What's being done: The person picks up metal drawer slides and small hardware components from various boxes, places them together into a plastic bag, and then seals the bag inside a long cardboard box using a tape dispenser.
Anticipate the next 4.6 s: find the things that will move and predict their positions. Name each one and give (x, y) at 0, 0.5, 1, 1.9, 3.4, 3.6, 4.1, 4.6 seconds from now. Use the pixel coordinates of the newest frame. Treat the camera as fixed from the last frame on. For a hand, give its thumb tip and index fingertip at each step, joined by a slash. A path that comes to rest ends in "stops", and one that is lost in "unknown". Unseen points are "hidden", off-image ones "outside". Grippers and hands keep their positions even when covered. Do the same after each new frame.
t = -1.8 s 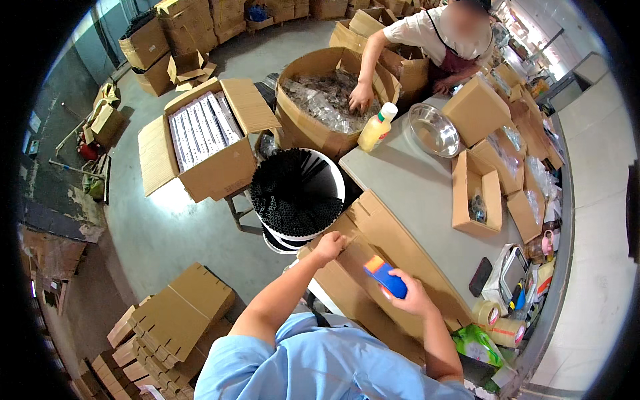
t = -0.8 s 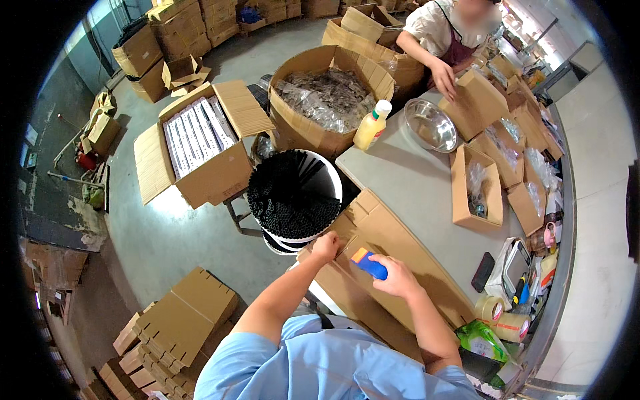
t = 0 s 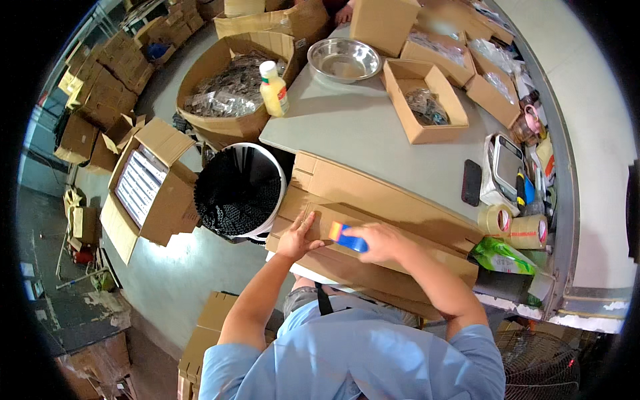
blue and orange tape dispenser: (349, 238) (428, 259) (366, 261) (354, 277) (463, 274) (448, 282) stops
long cardboard box: (372, 262) (376, 260) (348, 269) (366, 272) (377, 275) (355, 274) (342, 269) (319, 278)
left hand: (323, 246)/(313, 214) (374, 264)/(388, 229) (361, 258)/(374, 241) (415, 283)/(418, 270) (419, 305)/(417, 285) (405, 304)/(420, 283) (257, 239)/(252, 234) (276, 217)/(285, 211)
right hand: (365, 256)/(351, 235) (433, 271)/(431, 247) (421, 292)/(436, 299) (406, 283)/(411, 289) (457, 278)/(462, 282) (433, 290)/(442, 288) (422, 276)/(428, 279) (381, 339)/(374, 331)

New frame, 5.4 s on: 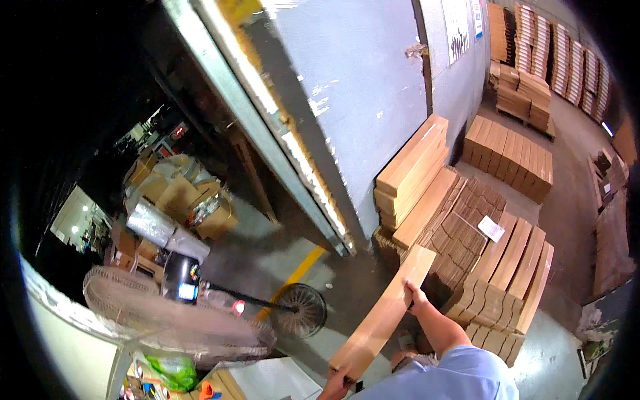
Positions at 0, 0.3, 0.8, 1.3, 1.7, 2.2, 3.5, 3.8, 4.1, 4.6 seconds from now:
long cardboard box: (385, 315) (400, 257) (408, 163) (408, 163) hidden hidden hidden hidden hidden hidden
left hand: (346, 365)/(343, 359) (381, 290)/(372, 292) (400, 263)/(394, 265) outside outside outside outside outside unknown
right hand: (404, 282)/(397, 282) (413, 253)/(410, 253) (426, 287)/(423, 289) (387, 317)/(392, 316) (326, 360)/(328, 358) outside outside outside outside outside

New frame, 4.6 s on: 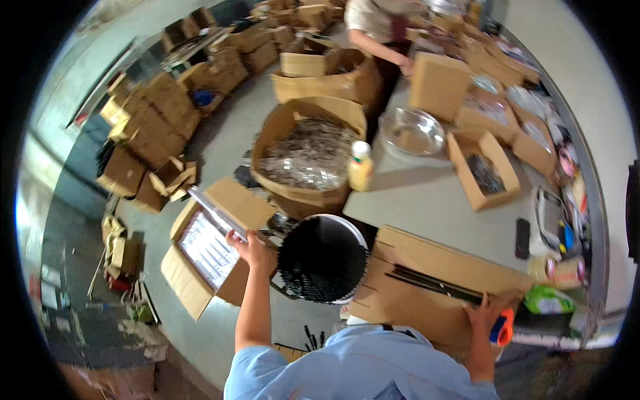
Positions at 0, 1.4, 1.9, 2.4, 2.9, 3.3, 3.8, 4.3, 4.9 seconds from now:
bunch of black metal rods: (436, 285) (485, 284) stops
white metal drawer slides: (219, 214) (436, 279) (445, 277) stops
small open cardboard tray: (483, 168) (483, 168) (485, 194) (481, 195) (472, 198) stops
clear bag of black parts: hidden hidden hidden (489, 210) (485, 225) (510, 217) (465, 303) (470, 300) (476, 296)
clear bag of black parts: hidden hidden hidden hidden hidden (469, 199) (481, 254) (480, 309) (491, 307)
left hand: (248, 232)/(232, 231) (386, 281)/(388, 264) (393, 284)/(392, 259) (438, 263)/(438, 243) (462, 201)/(470, 192) (467, 193)/(472, 181) (482, 236)/(484, 229) (497, 282)/(500, 270) (478, 216)/(483, 204)
right hand: (465, 307)/(486, 291) (481, 272)/(492, 262) (479, 212)/(482, 203) (469, 241)/(469, 239) (481, 225)/(491, 215) (505, 222)/(517, 212) (468, 304)/(474, 297) (483, 311)/(481, 303) (489, 332)/(502, 321)

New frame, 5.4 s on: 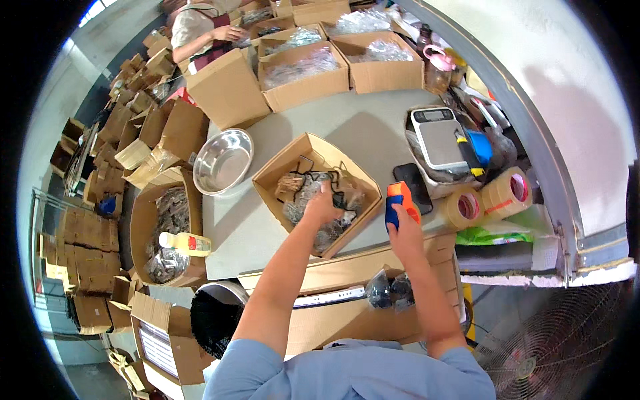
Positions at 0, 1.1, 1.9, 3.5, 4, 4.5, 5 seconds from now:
blue and orange tape dispenser: (401, 207) (375, 218) stops
small clear bag of dark fittings: (338, 202) (428, 274) hidden (427, 281) stops
bunch of black metal hooks: (320, 177) (300, 180) (297, 179) (328, 276) (345, 320) (346, 350) (346, 338)
left hand: (339, 212)/(326, 184) (314, 195)/(309, 182) (289, 186)/(284, 186) (313, 297)/(320, 286) (304, 319)/(300, 319) (315, 343)/(311, 346) (330, 344)/(344, 339)
right hand: (392, 227)/(397, 207) (436, 261)/(438, 258) (316, 185)/(315, 176) (354, 251)/(341, 256) (418, 278)/(404, 287) (388, 319)/(363, 325) (349, 339)/(337, 342)

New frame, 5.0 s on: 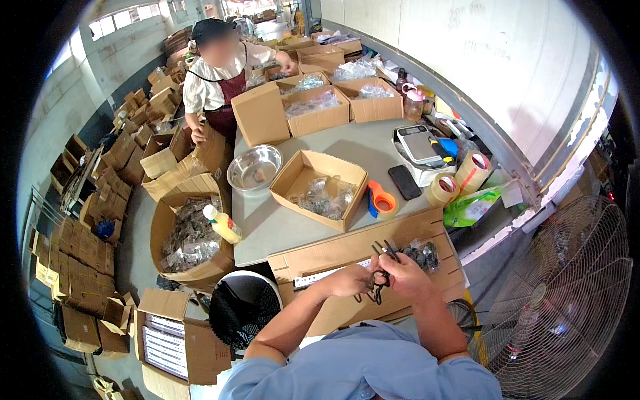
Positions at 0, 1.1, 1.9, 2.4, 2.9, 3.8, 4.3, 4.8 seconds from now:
long cardboard box: (365, 274) (368, 273) (366, 272) (363, 269) (356, 272) (421, 238) (363, 279) (365, 278)
small open cardboard tray: (319, 190) (319, 190) (319, 190) (321, 189) (323, 189) (333, 277) (333, 174) (330, 170)
bunch of black metal hooks: (378, 275) (434, 251) (424, 248) stops
clear bags of small silver hardware: (325, 198) (325, 198) (325, 198) (325, 198) (327, 193) (344, 255) (352, 284) (347, 288)
left hand: (364, 290)/(375, 284) (378, 301)/(377, 281) (341, 313)/(352, 293) (347, 299)/(334, 277) (348, 296)/(336, 271) (357, 304)/(347, 282) (352, 306)/(333, 290) (352, 309)/(334, 289)
right hand: (385, 253)/(375, 266) (430, 254)/(436, 256) (405, 259)/(404, 255) (360, 202)/(362, 211) (370, 212)/(364, 207) (379, 278)/(377, 244) (351, 210)/(362, 203) (368, 281)/(360, 281)

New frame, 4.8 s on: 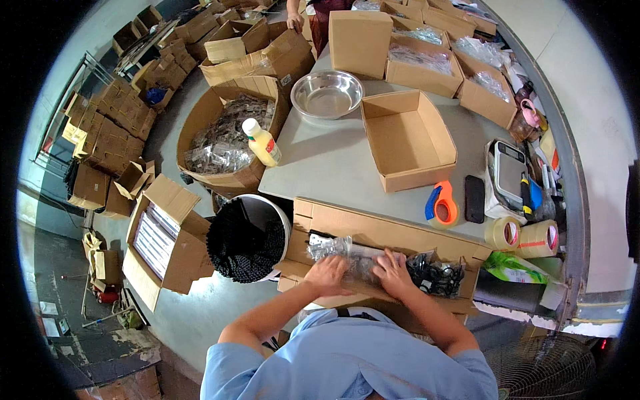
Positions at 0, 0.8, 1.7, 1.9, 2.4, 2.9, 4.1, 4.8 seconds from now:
long cardboard box: (380, 268) (382, 266) (388, 269) stops
clear bag of black parts: (436, 278) (436, 278) (436, 278) (436, 278) (436, 278) (436, 278) (436, 278) (445, 289)
clear bags of small silver hardware: (358, 263) (374, 264) stops
left hand: (350, 292)/(344, 262) (355, 275)/(352, 229) (367, 265)/(369, 238) (367, 269)/(370, 240) (373, 291)/(389, 256) (390, 292)/(409, 276) (402, 290)/(408, 279) (407, 294)/(411, 283)
right hand: (380, 274)/(374, 268) (399, 263)/(415, 239) (395, 274)/(409, 250) (414, 291)/(427, 257) (432, 300)/(442, 263) (424, 300)/(439, 264) (426, 315)/(428, 312) (423, 313)/(429, 298)

